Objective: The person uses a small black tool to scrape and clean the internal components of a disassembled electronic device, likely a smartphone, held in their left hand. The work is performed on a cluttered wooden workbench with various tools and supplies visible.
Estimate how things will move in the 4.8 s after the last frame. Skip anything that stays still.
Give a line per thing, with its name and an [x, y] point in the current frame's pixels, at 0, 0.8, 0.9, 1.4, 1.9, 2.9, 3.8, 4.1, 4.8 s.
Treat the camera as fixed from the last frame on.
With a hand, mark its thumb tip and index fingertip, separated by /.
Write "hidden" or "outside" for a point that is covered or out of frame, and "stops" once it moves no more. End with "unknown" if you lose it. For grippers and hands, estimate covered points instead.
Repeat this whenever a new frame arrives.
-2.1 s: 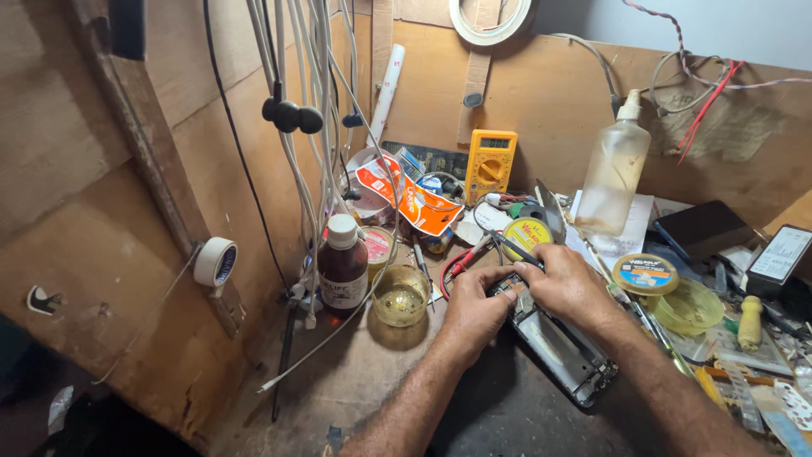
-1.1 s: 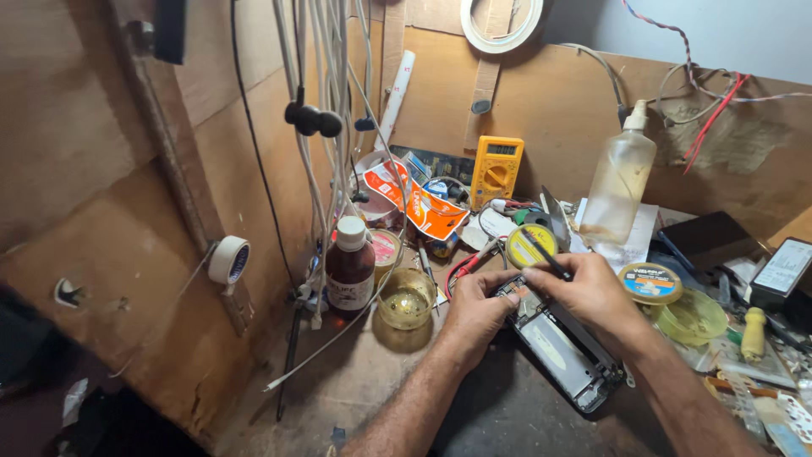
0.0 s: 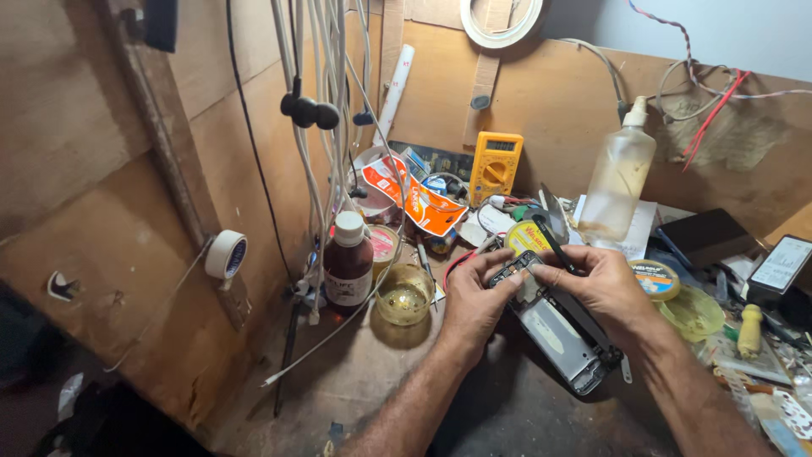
disassembled smartphone: [554, 325] [570, 320] [572, 312] [579, 267] [570, 288] [558, 320] [555, 323] stops
black tweezers: [561, 255] [566, 250] [577, 240] [618, 238] [587, 230] [637, 274] [628, 289] [635, 295] [623, 300]
left hand: [519, 275]/[515, 252] [535, 261]/[529, 256] [542, 259]/[537, 251] [593, 257]/[582, 241] [551, 230]/[550, 221] [521, 262]/[513, 265] [522, 272]/[515, 264] [521, 273]/[513, 266] [524, 269]/[516, 260]
right hand: [538, 271]/[530, 263] [552, 273]/[544, 259] [567, 268]/[558, 252] [605, 258]/[593, 242] [576, 251]/[570, 237] [639, 267]/[619, 275] [621, 291]/[613, 283] [605, 293]/[607, 281] [591, 296]/[596, 282]

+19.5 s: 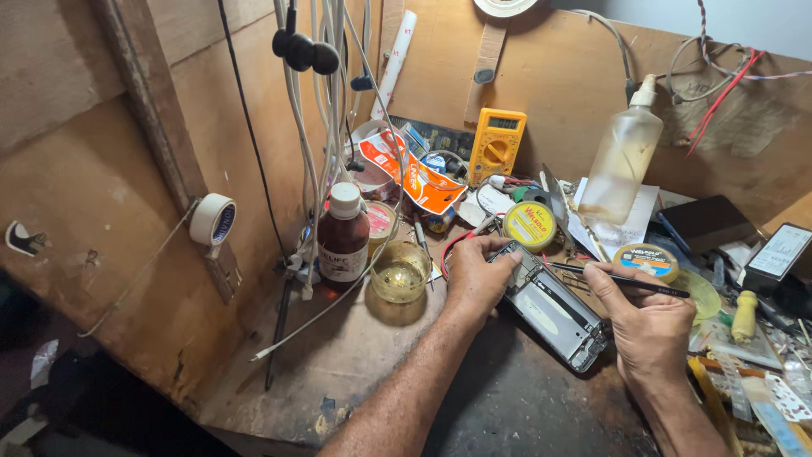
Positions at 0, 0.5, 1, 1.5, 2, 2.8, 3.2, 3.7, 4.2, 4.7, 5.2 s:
disassembled smartphone: [548, 307] [548, 303] [553, 283] [520, 284] [521, 290] stops
black tweezers: [620, 279] [619, 256] [631, 273] [620, 267] [612, 259] [614, 260] [611, 262] [613, 265] [610, 264] [605, 267] [602, 268]
left hand: [519, 254]/[511, 245] [518, 248]/[509, 233] [520, 249]/[505, 228] [512, 235]/[496, 222] [516, 241]/[500, 223] stops
right hand: [594, 273]/[598, 263] [614, 253]/[601, 255] [620, 263]/[609, 261] [615, 266]/[608, 257] [602, 255]/[589, 256] [599, 260]/[591, 257] stops

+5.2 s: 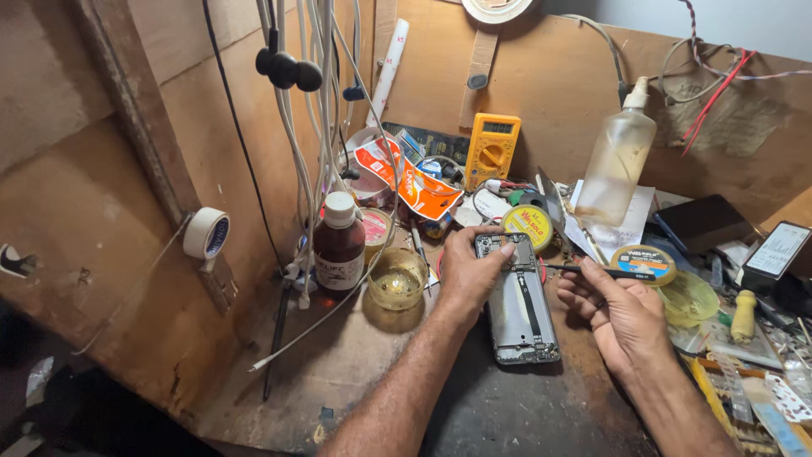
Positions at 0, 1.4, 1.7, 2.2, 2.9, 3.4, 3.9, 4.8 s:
left hand: [510, 249]/[496, 233] [505, 242]/[498, 230] [504, 243]/[497, 232] [507, 246]/[497, 233] [508, 248]/[498, 235] [508, 248]/[498, 235] [507, 248]/[496, 233] [525, 267]/[501, 233]

